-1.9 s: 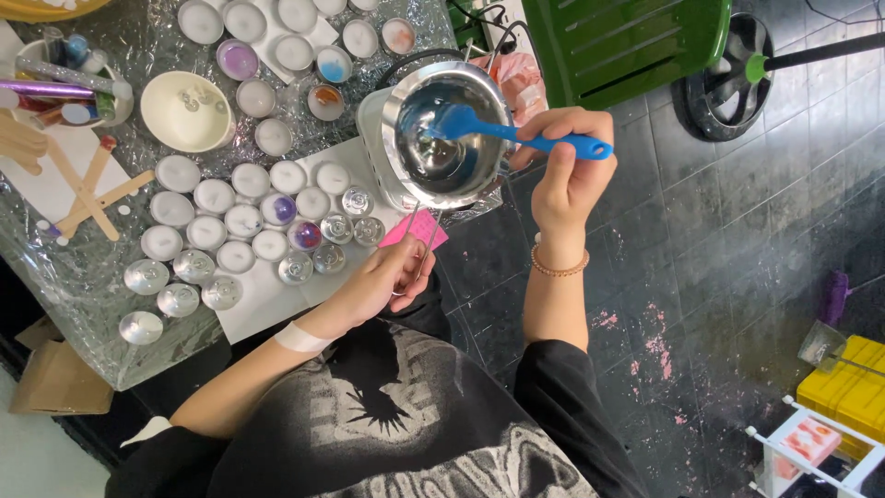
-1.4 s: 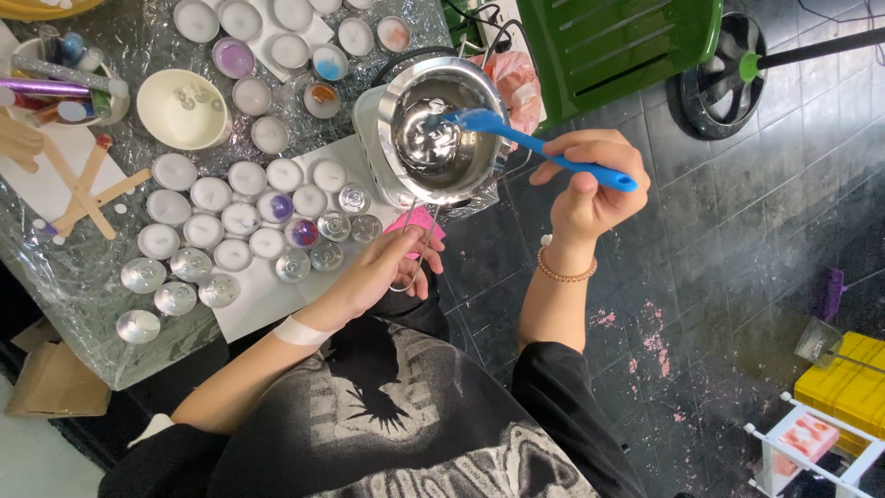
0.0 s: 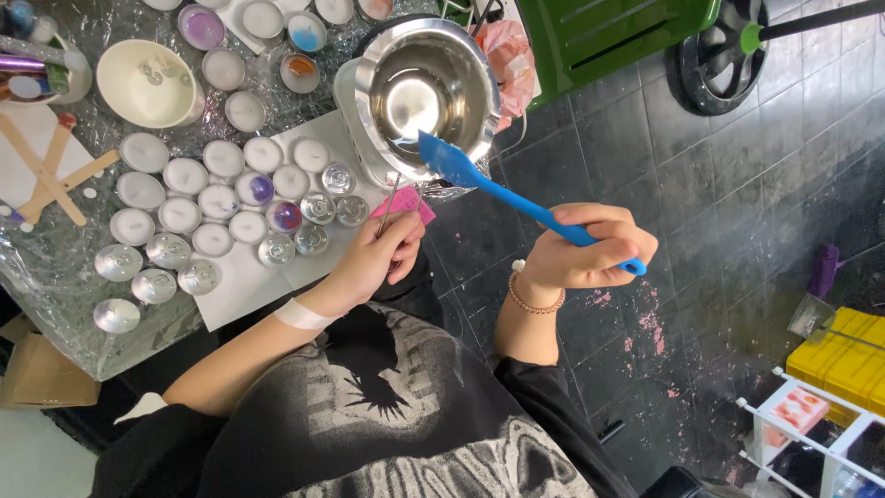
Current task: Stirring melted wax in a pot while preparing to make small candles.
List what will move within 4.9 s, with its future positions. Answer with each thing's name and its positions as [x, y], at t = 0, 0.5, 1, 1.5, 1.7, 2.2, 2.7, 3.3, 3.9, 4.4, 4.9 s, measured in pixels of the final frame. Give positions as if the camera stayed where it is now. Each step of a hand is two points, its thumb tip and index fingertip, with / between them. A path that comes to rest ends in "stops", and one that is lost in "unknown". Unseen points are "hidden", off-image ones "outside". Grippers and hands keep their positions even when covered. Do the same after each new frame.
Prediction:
steel melting pot with wire handle: [426, 101] [425, 106] [428, 108] [430, 107] [431, 108] [422, 112] [407, 144] [353, 169] [329, 170] [335, 174] [339, 173]
blue silicone spatula: [523, 203] [523, 177] [508, 163] [503, 163] [510, 173] [495, 172] [468, 228] [405, 241] [387, 256] [417, 268] [425, 273]
left hand: [413, 215]/[406, 246] [415, 219]/[408, 250] [415, 219]/[409, 249] [416, 219]/[402, 251] [417, 221]/[403, 250] [405, 227]/[396, 257] [378, 273]/[363, 308] [343, 310]/[323, 341] [336, 315]/[327, 344] [334, 315]/[322, 343] [336, 317]/[317, 345]
right hand: [638, 250]/[603, 228] [569, 249]/[581, 208] [531, 207]/[544, 176] [535, 202]/[540, 183] [577, 184]/[553, 178] [542, 178]/[532, 181] [503, 226]/[509, 221] [450, 248]/[464, 235] [406, 270]/[449, 255] [442, 267]/[465, 249] [468, 278]/[475, 252]

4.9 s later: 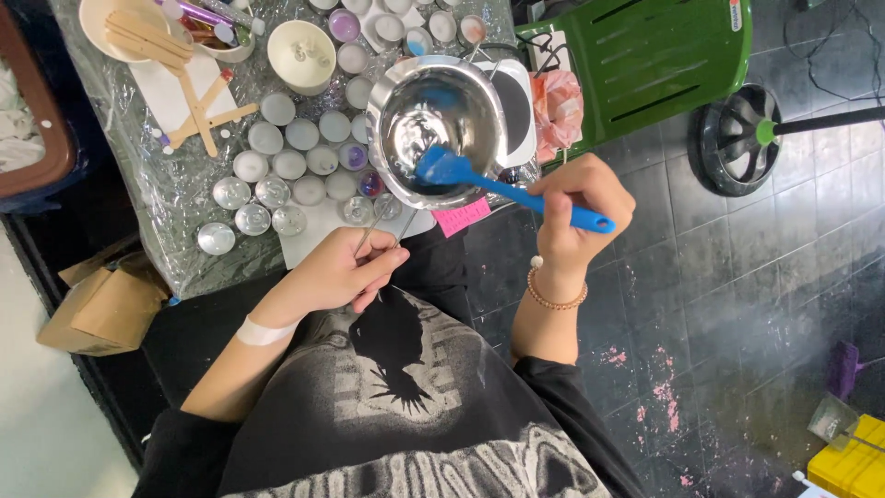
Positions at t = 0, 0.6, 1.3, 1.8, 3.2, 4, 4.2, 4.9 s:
steel melting pot with wire handle: [436, 131] [429, 122] [434, 110] [428, 93] [438, 104] [439, 108] [432, 106] [423, 104]
blue silicone spatula: [509, 192] [527, 152] [533, 128] [534, 105] [530, 143] [509, 111] [512, 109] [519, 100]
left hand: [404, 255]/[380, 280] [400, 246]/[378, 276] [401, 236]/[385, 267] [408, 216]/[393, 251] [416, 216]/[402, 246] stops
right hand: [552, 183]/[546, 188] [559, 166]/[564, 165] [545, 148]/[562, 147] [542, 127]/[560, 125] [564, 98]/[545, 141] [522, 41]/[527, 102] [536, 26]/[526, 92] [572, 62]/[544, 111]

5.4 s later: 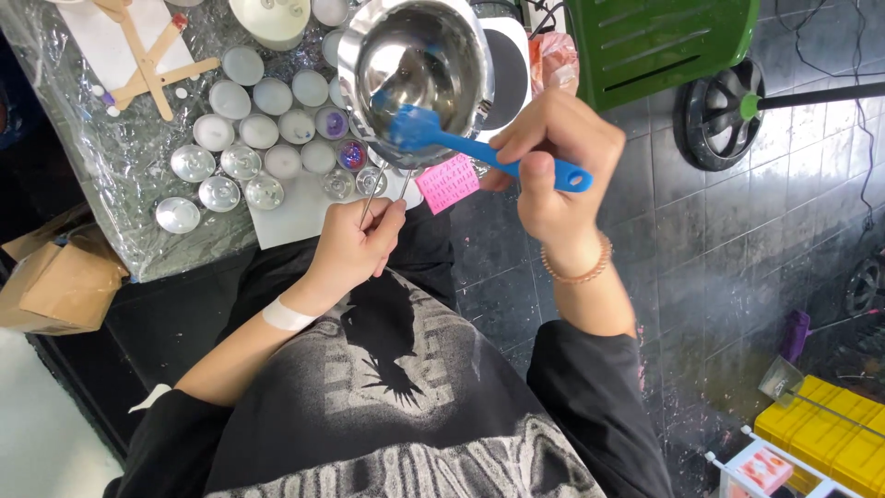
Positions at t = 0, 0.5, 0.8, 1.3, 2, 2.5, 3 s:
steel melting pot with wire handle: [416, 83] [426, 91] [435, 94] [433, 90] [394, 68] [381, 66] [383, 66]
blue silicone spatula: [483, 152] [507, 124] [507, 126] [521, 146] [503, 151] [487, 169] [498, 162]
left hand: [404, 208]/[393, 242] [394, 214]/[380, 249] [395, 217]/[378, 252] [398, 211]/[379, 245] [386, 202]/[379, 233] [379, 200]/[374, 236] [378, 200]/[371, 237]
right hand: [534, 154]/[511, 155] [560, 138]/[557, 141] [546, 134]/[545, 136] [548, 183]/[550, 175] [530, 202]/[536, 203] [526, 212]/[526, 212] [553, 198]/[548, 194]

